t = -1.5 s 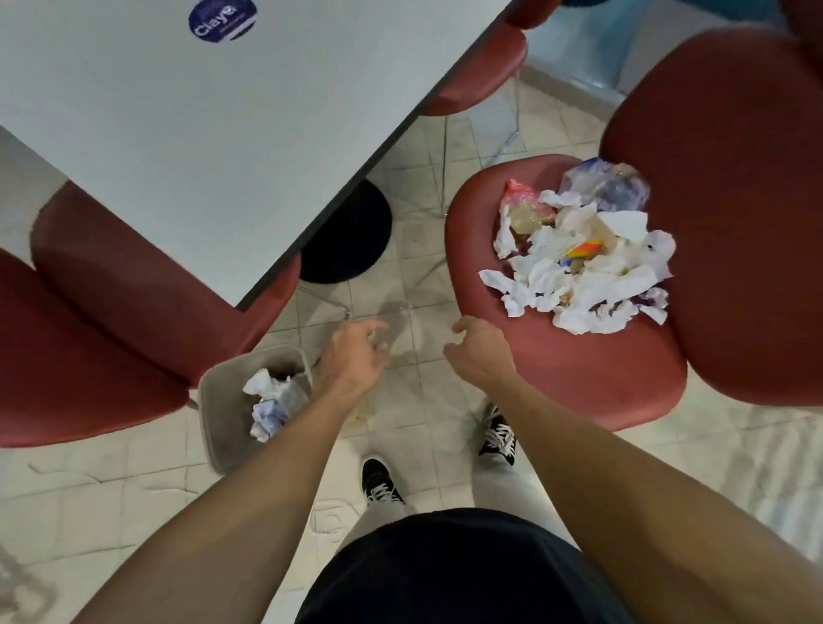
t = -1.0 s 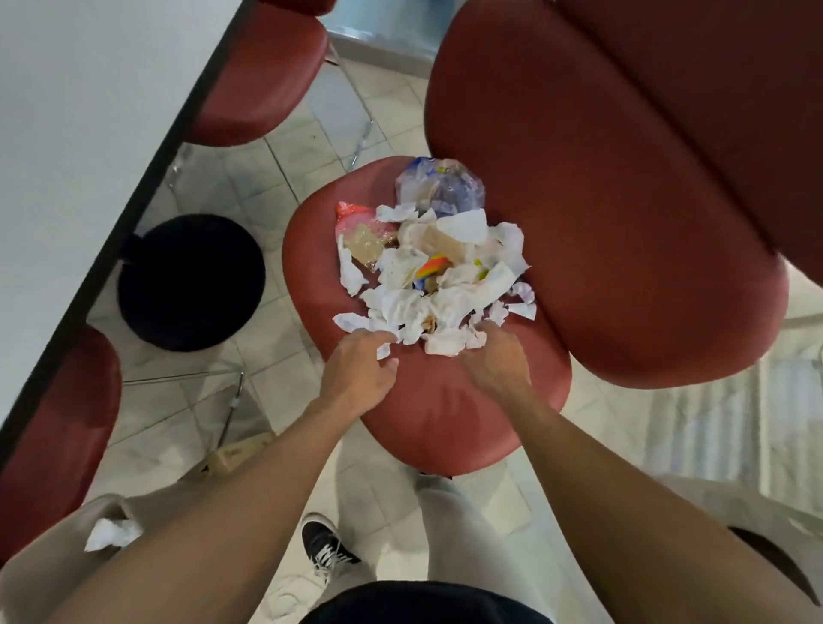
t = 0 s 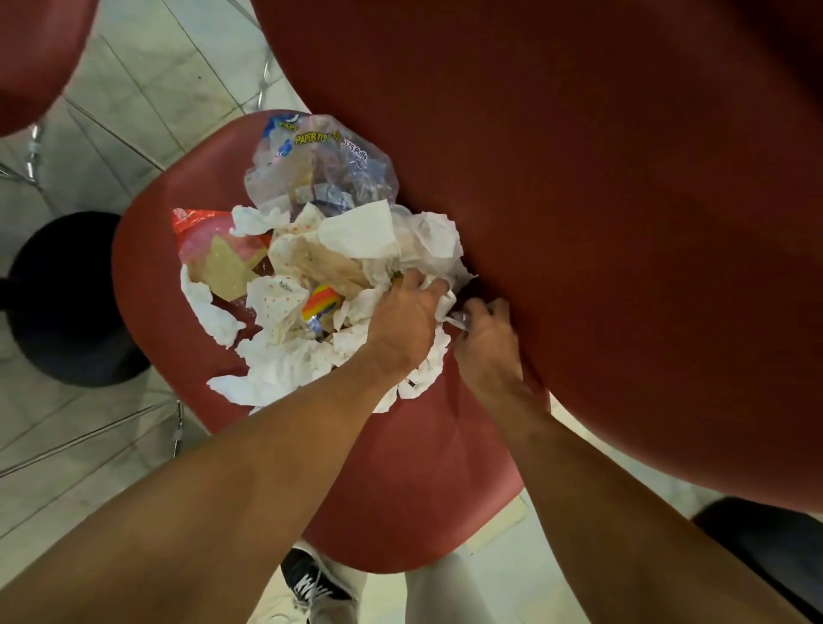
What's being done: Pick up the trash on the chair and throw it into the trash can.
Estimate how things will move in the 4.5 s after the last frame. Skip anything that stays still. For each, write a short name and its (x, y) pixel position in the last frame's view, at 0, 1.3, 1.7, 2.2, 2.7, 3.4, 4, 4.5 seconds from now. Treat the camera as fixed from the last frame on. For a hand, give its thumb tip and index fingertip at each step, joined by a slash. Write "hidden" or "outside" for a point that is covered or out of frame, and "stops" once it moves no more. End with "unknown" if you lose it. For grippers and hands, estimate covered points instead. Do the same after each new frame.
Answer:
folded white napkin: (442, 304) outside outside outside hidden hidden hidden hidden
small purple and white wrapper: (458, 320) outside outside outside outside hidden hidden hidden
left hand: (427, 318)/(443, 283) outside outside outside outside outside outside outside
right hand: (471, 335)/(465, 309) outside outside outside outside outside outside outside/(75, 613)

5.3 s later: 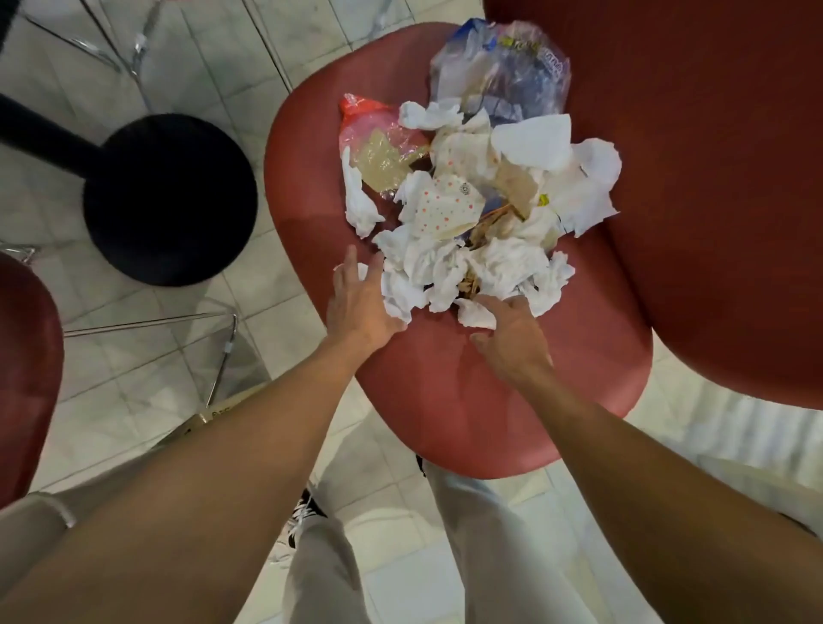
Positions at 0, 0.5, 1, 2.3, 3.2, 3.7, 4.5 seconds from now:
crumpled white tissue: (386, 289) (413, 320) (370, 377) outside hidden hidden hidden
small white tissue scrap: (476, 313) (476, 334) (415, 371) outside hidden hidden hidden
white tissue strip: hidden hidden (502, 279) (502, 279) (502, 279) (503, 275) (516, 264)
left hand: (405, 324)/(378, 259) (405, 330)/(399, 321) (356, 392)/(351, 381) outside (310, 419)/(309, 378) (391, 279)/(392, 240) (374, 303)/(390, 285)
right hand: (478, 333)/(478, 293) (491, 339)/(483, 326) (431, 388)/(422, 368) outside (391, 422)/(401, 374) (511, 291)/(526, 236) (530, 282)/(524, 275)

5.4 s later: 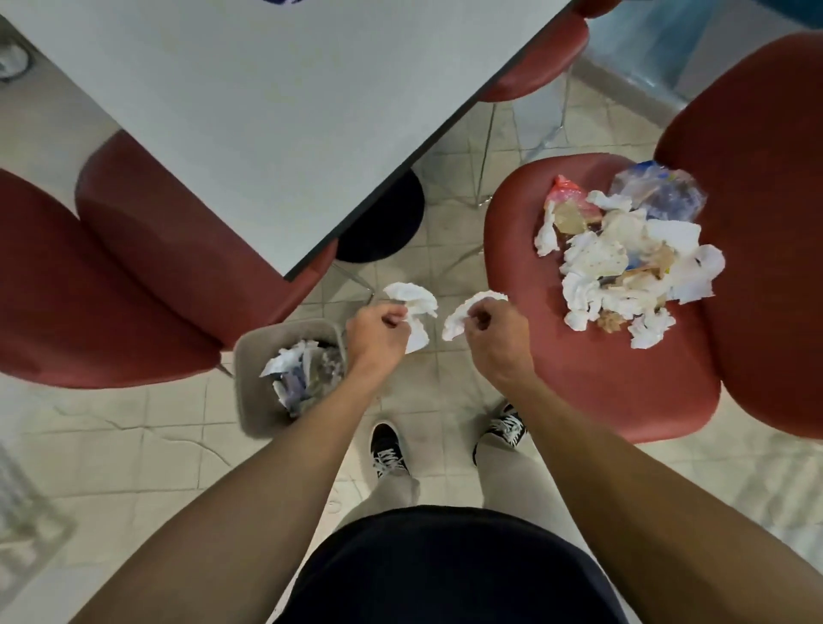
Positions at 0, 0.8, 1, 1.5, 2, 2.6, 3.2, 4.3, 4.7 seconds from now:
torn white tissue: (411, 311) (264, 384) hidden hidden hidden hidden hidden hidden hidden
white tissue strip: (468, 311) (300, 386) (309, 395) hidden hidden hidden hidden hidden hidden
ragged white tissue: (580, 301) (580, 301) (580, 301) (580, 301) (584, 302) (563, 310) (561, 318) (418, 301) (294, 356)
small crumpled white tissue: (651, 328) (651, 328) (651, 328) (651, 328) (651, 328) (632, 341) (605, 346) (459, 294) (339, 332)
left hand: (398, 325)/(404, 312) (258, 399)/(259, 389) (290, 383)/(292, 374) (466, 325)/(465, 314) (597, 310)/(595, 281) (572, 316)/(585, 307) (568, 318)/(574, 325) (404, 311)/(404, 302) (284, 369)/(282, 364)
right hand: (473, 321)/(468, 318) (311, 376)/(306, 367) (354, 361)/(352, 352) (521, 327)/(518, 315) (651, 331)/(659, 311) (649, 355)/(634, 339) (627, 351)/(617, 345) (468, 305)/(471, 297) (346, 341)/(349, 333)

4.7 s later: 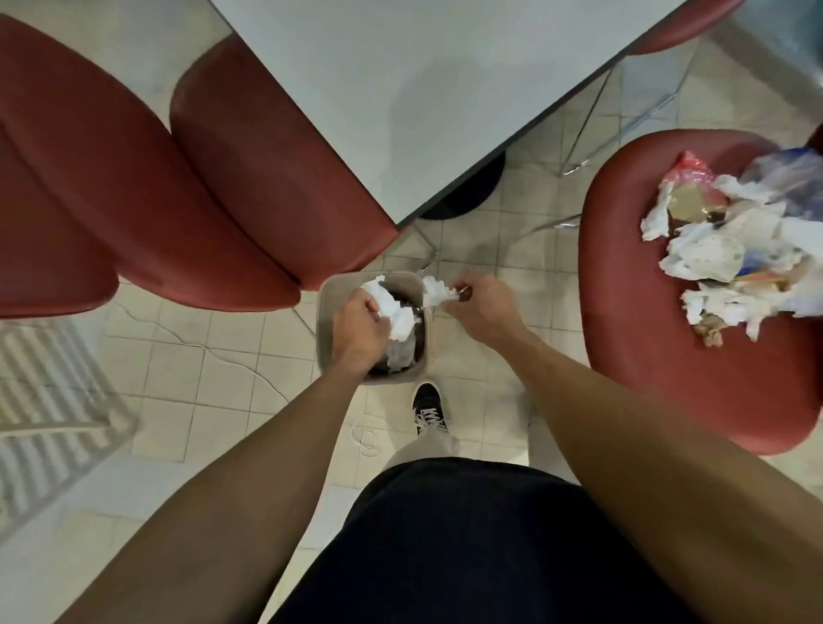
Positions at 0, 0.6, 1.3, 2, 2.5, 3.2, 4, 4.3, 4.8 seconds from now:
ragged white tissue: (390, 309) (371, 314) hidden hidden hidden hidden hidden hidden hidden
small crumpled white tissue: (438, 291) (402, 319) hidden hidden hidden hidden hidden hidden hidden
white paper with orange dots: (703, 252) (703, 252) (703, 252) (709, 254) (702, 249) (686, 246) (452, 299) (380, 326) hidden
twisted white tissue scrap: (694, 305) (694, 305) (694, 305) (693, 303) (678, 320) (706, 304) (517, 312) (435, 329) (443, 315)
left hand: (379, 320)/(380, 315) (365, 328)/(367, 322) (601, 288)/(597, 278) (716, 275)/(729, 236) (720, 262)/(713, 256) (705, 258)/(702, 250) (459, 317)/(451, 301) (383, 342)/(375, 326) (392, 339)/(382, 324)
right hand: (447, 302)/(450, 294) (420, 316)/(425, 296) (668, 308)/(670, 292) (712, 315)/(700, 282) (708, 319)/(688, 304) (736, 304)/(724, 291) (533, 311)/(523, 299) (443, 328)/(437, 313) (438, 317)/(429, 293)

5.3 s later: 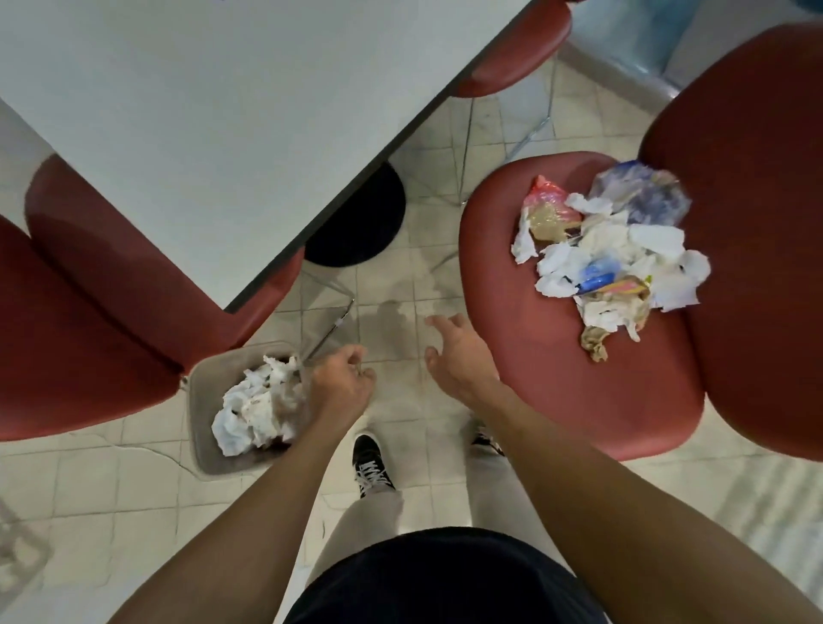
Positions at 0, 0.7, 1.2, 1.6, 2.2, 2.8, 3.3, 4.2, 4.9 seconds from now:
small white tissue wad: (556, 286) (556, 286) (560, 287) (560, 287) (506, 305) (341, 361) (212, 408) hidden hidden
stained white tissue wad: (602, 314) (602, 314) (590, 316) (599, 313) (539, 317) (397, 367) (247, 400) hidden hidden
left hand: (370, 372)/(370, 357) (552, 292)/(551, 272) (548, 292)/(554, 280) (556, 295)/(554, 282) (505, 319)/(496, 306) (345, 380)/(342, 365) (218, 425)/(209, 408) (350, 384)/(350, 366) (558, 296)/(563, 279)
right hand: (429, 346)/(427, 316) (594, 318)/(595, 300) (603, 322)/(600, 308) (603, 317)/(598, 306) (544, 322)/(543, 306) (402, 364)/(401, 354) (255, 406)/(247, 382) (412, 366)/(413, 334) (603, 342)/(606, 319)

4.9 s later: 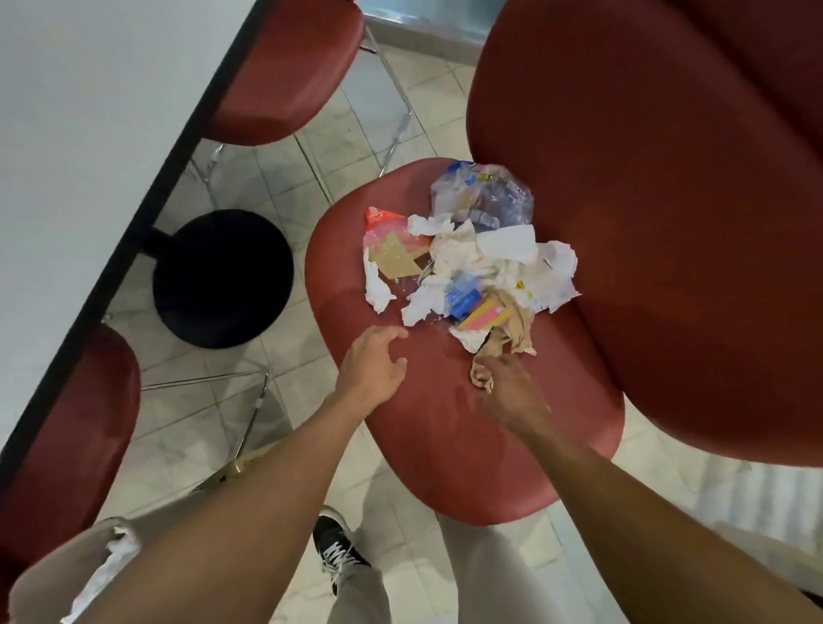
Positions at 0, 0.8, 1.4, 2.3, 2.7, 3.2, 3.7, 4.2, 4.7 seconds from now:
small white tissue wad: (419, 306) (419, 336) (378, 387) (125, 532) outside outside hidden hidden hidden
bunch of white tissue and brown paper: (480, 356) (472, 372) (452, 384) (168, 508) outside outside outside (83, 595) hidden
pink and yellow wrapper: (484, 314) (477, 344) (476, 330) (479, 344) (479, 344) (479, 344) (479, 344) (479, 344) (473, 351)
crumpled brown paper: (516, 323) (509, 337) (493, 360) (438, 365) (438, 365) (438, 365) (438, 365) (438, 365) (449, 367)
left hand: (404, 359)/(407, 335) (411, 350)/(420, 334) (377, 409)/(380, 389) (119, 571)/(124, 532) outside outside (133, 594)/(137, 551) (360, 432)/(357, 394) (455, 376)/(441, 333)
right hand: (473, 392)/(476, 358) (476, 376)/(471, 374) (460, 418)/(442, 400) (200, 543)/(193, 522) outside outside (211, 559)/(206, 510) (448, 410)/(442, 372) (479, 371)/(476, 324)

